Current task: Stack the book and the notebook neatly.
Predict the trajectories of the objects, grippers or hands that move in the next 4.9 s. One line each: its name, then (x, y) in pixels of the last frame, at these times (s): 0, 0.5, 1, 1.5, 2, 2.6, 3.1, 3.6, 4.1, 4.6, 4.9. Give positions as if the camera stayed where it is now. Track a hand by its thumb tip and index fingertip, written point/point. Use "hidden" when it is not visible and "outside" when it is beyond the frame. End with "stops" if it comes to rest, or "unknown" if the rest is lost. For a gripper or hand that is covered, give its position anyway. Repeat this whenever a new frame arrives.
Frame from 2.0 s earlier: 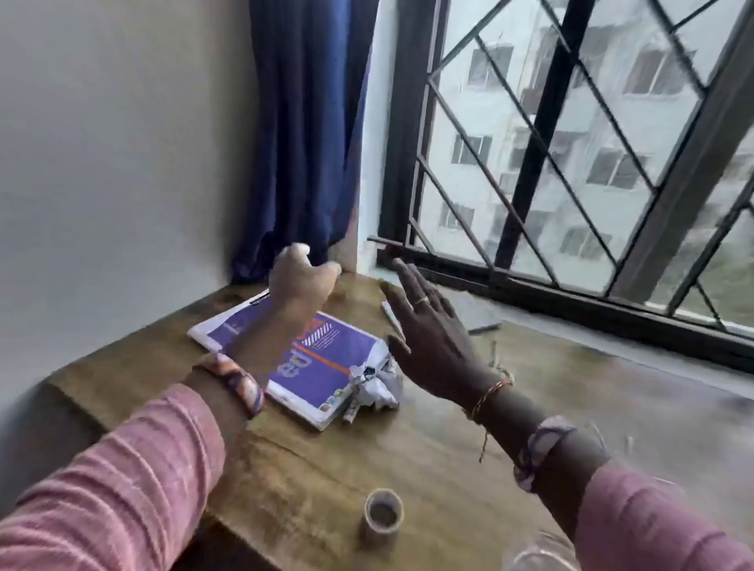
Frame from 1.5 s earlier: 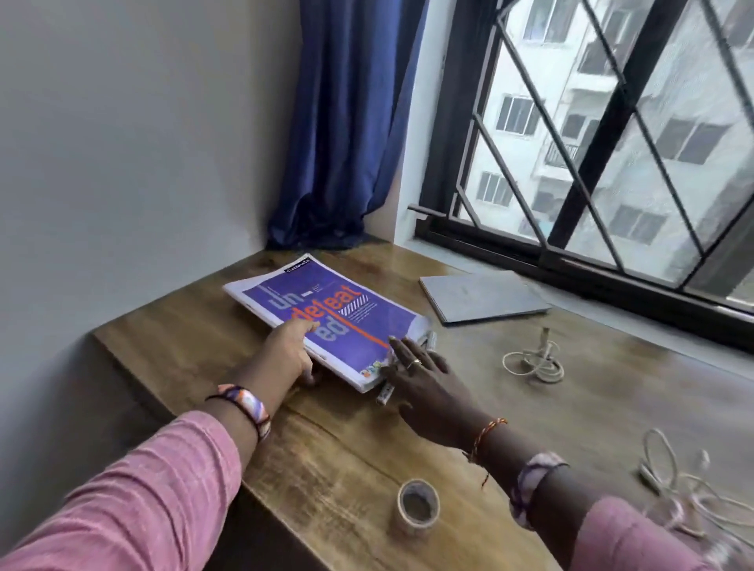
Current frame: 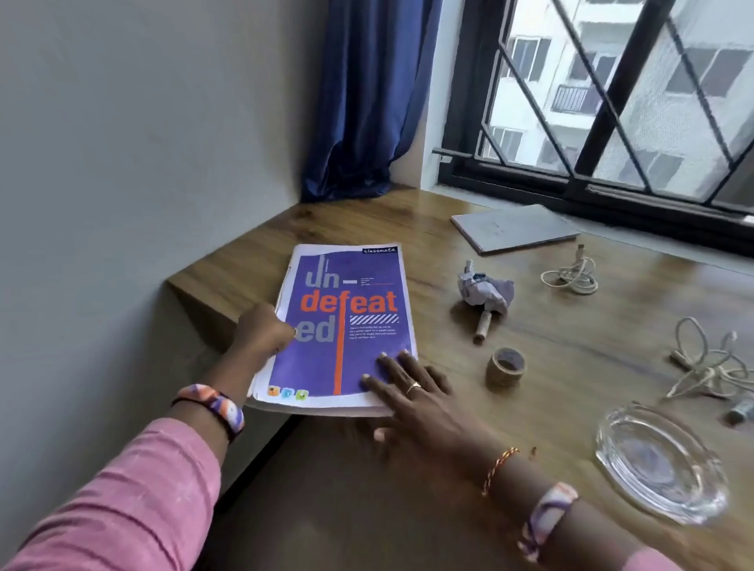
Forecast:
purple 'undefeated' notebook: (339, 324) (361, 298) (356, 292) (354, 295) (333, 350) stops
pink practical record book: hidden hidden outside outside outside outside outside outside (729, 376) (461, 299) (395, 286)
left hand: (295, 328)/(284, 325) (318, 291)/(315, 286) (335, 287)/(330, 290) (333, 304)/(342, 290) (421, 408)/(437, 403) outside outside outside outside (355, 307)/(351, 309) (310, 284)/(306, 288)
right hand: (371, 423)/(364, 370) (369, 374)/(371, 335) (368, 364)/(407, 349) (371, 362)/(402, 355) (425, 454)/(420, 419) outside outside outside outside (589, 347)/(596, 358) (431, 290)/(427, 288)

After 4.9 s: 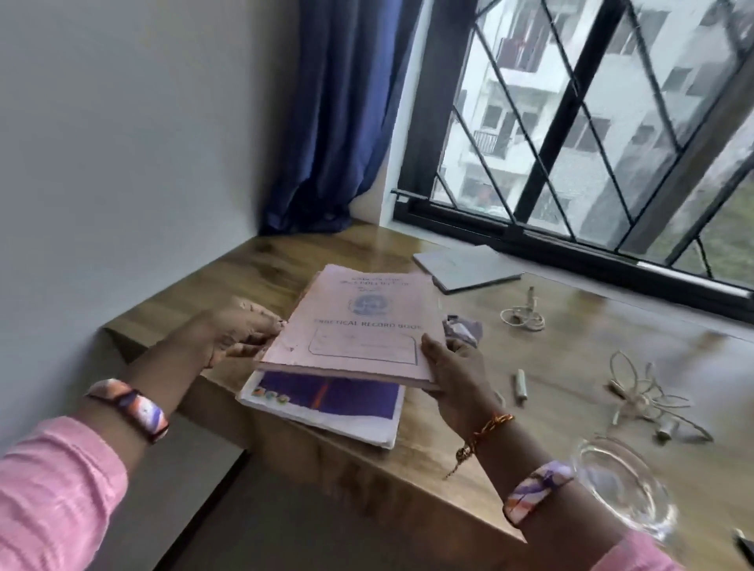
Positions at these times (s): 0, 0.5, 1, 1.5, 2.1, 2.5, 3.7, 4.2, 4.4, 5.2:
purple 'undefeated' notebook: (328, 398) (328, 398) (328, 398) (328, 398) (328, 398) (328, 398) (328, 398) (328, 398) (328, 398) (303, 424)
pink practical record book: (363, 324) (367, 347) (373, 348) (369, 345) (353, 376) stops
grey spiral notepad: (468, 267) (468, 267) (468, 267) (468, 267) (468, 267) (456, 275) (364, 300) (347, 314) (343, 315) (332, 295)
left hand: (283, 328)/(278, 332) (298, 322)/(291, 327) (297, 319)/(286, 328) (290, 328)/(290, 325) (424, 277)/(427, 267) (434, 278)/(436, 273) (337, 282)/(337, 276) (325, 298)/(312, 297) (318, 307)/(308, 308) (318, 278)/(320, 278)
right hand: (419, 338)/(416, 336) (401, 360)/(402, 373) (411, 369)/(405, 376) (416, 364)/(407, 380) (477, 261)/(478, 262) (491, 273)/(504, 271) (390, 292)/(387, 286) (373, 312)/(373, 305) (373, 309)/(374, 308) (383, 341)/(409, 326)

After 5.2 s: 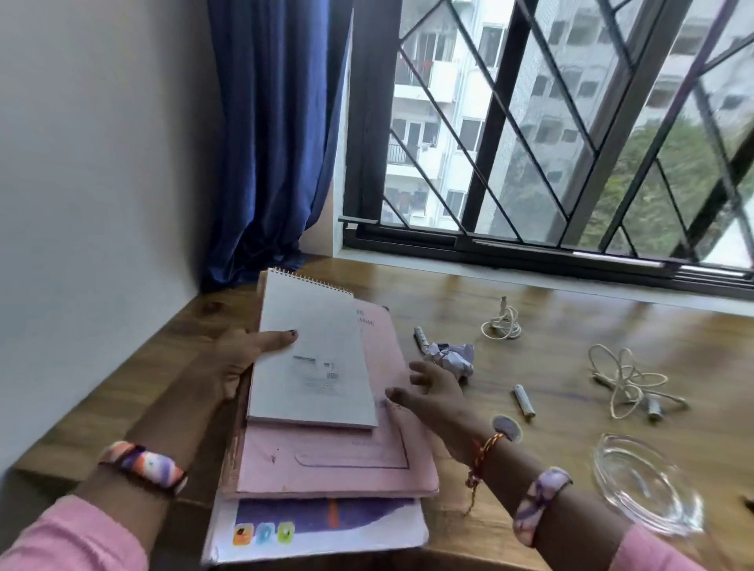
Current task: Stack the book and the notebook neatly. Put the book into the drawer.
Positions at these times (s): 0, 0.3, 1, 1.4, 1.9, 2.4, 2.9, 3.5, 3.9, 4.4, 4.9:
purple 'undefeated' notebook: (320, 522) (326, 489) outside outside outside outside stops
pink practical record book: (342, 433) (350, 383) outside outside outside outside stops
grey spiral notepad: (312, 351) (314, 268) outside outside outside outside stops
left hand: (299, 339)/(300, 338) (304, 251)/(302, 249) outside outside outside outside outside outside outside outside unknown
right hand: (384, 393)/(404, 366) (416, 328)/(396, 336) outside outside outside outside outside outside outside outside unknown

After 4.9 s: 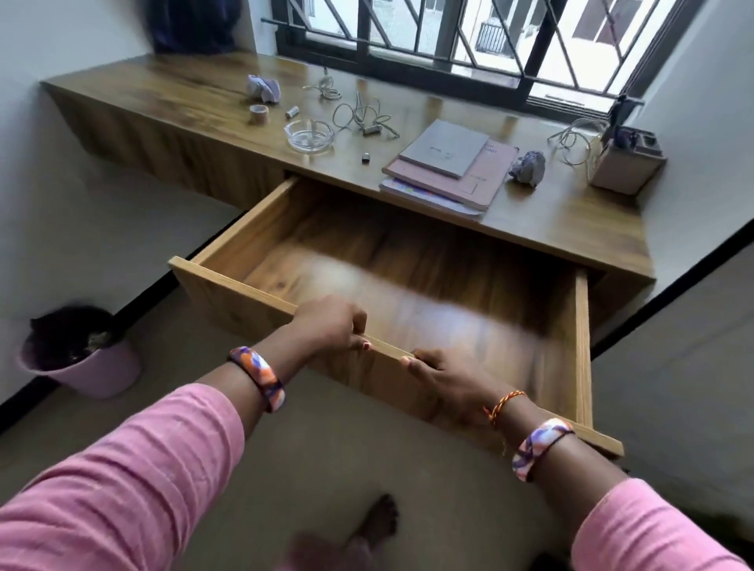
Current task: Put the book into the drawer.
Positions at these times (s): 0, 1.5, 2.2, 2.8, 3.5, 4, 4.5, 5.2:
purple 'undefeated' notebook: (430, 198) (430, 198) (433, 196) (411, 233) (271, 359) (249, 366) (308, 234) (314, 228)
pink practical record book: (459, 180) (459, 180) (459, 180) (439, 212) (342, 329) (305, 320) stops
grey spiral notepad: (445, 148) (445, 148) (445, 148) (432, 172) (332, 280) (274, 274) (264, 284) (246, 300)
wooden desk drawer: (383, 365) (333, 442) stops
left hand: (369, 336)/(363, 326) (387, 330)/(372, 352) (428, 201)/(430, 205) (414, 239)/(417, 238) (252, 296)/(245, 297) (251, 331)/(241, 304) (242, 346)/(209, 345) (254, 344)/(231, 352)
right hand: (402, 359)/(405, 377) (414, 423)/(420, 425) (441, 276)/(433, 284) (473, 277)/(463, 289) (364, 331)/(343, 328) (303, 327)/(319, 339) (297, 348)/(314, 353) (292, 365)/(313, 378)

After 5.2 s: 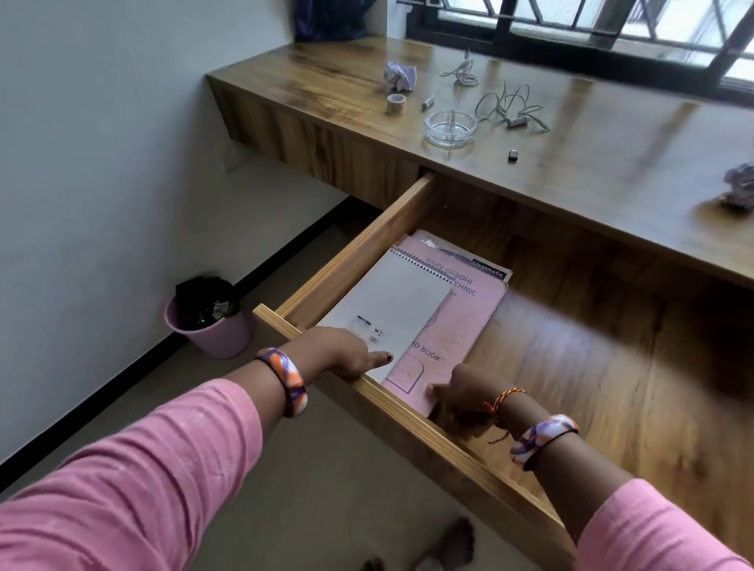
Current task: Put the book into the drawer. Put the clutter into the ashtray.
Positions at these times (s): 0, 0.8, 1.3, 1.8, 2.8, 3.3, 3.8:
pink practical record book: (442, 336) (482, 294) (482, 294) hidden hidden hidden hidden
grey spiral notepad: (386, 310) (414, 280) (414, 280) hidden hidden hidden hidden
wooden desk drawer: (454, 471) (486, 431) (532, 348) (557, 303) (585, 286) hidden hidden
left hand: (393, 358)/(361, 358) (475, 407)/(476, 404) (520, 311)/(552, 240) (562, 247)/(568, 206) (584, 222)/(584, 200) (741, 177)/(729, 166) outside
right hand: (424, 384)/(441, 399) (508, 450)/(508, 438) (560, 326)/(555, 283) (572, 298)/(621, 234) (613, 249)/(631, 231) outside outside

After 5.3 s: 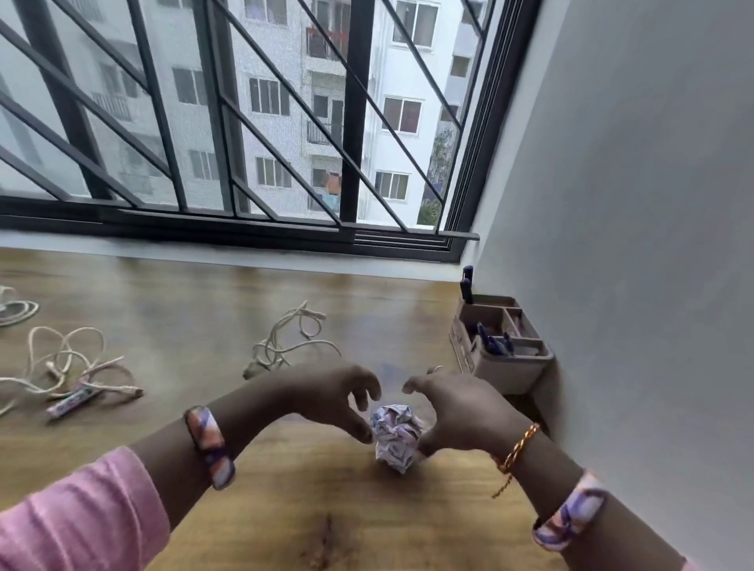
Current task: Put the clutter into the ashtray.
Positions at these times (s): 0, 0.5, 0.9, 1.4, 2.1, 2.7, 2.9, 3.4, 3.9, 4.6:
loosely coiled white cable: (292, 338) (307, 342) (274, 313) (243, 450) (126, 438) (174, 417) stops
crumpled paper ball: (397, 436) (316, 411) (319, 390) stops
white battery: (72, 403) (72, 403) (72, 403) (72, 403) (72, 403) (72, 403) (72, 403) outside outside outside
left hand: (373, 435)/(383, 399) (288, 361)/(301, 330) (261, 323)/(254, 318) (171, 428)/(201, 423) outside outside outside outside outside outside
right hand: (411, 442)/(396, 380) (335, 447)/(331, 392) (346, 429)/(339, 398) (226, 473)/(275, 297) (121, 464)/(100, 483) outside (28, 426)/(9, 412) (35, 383)/(40, 380) outside outside

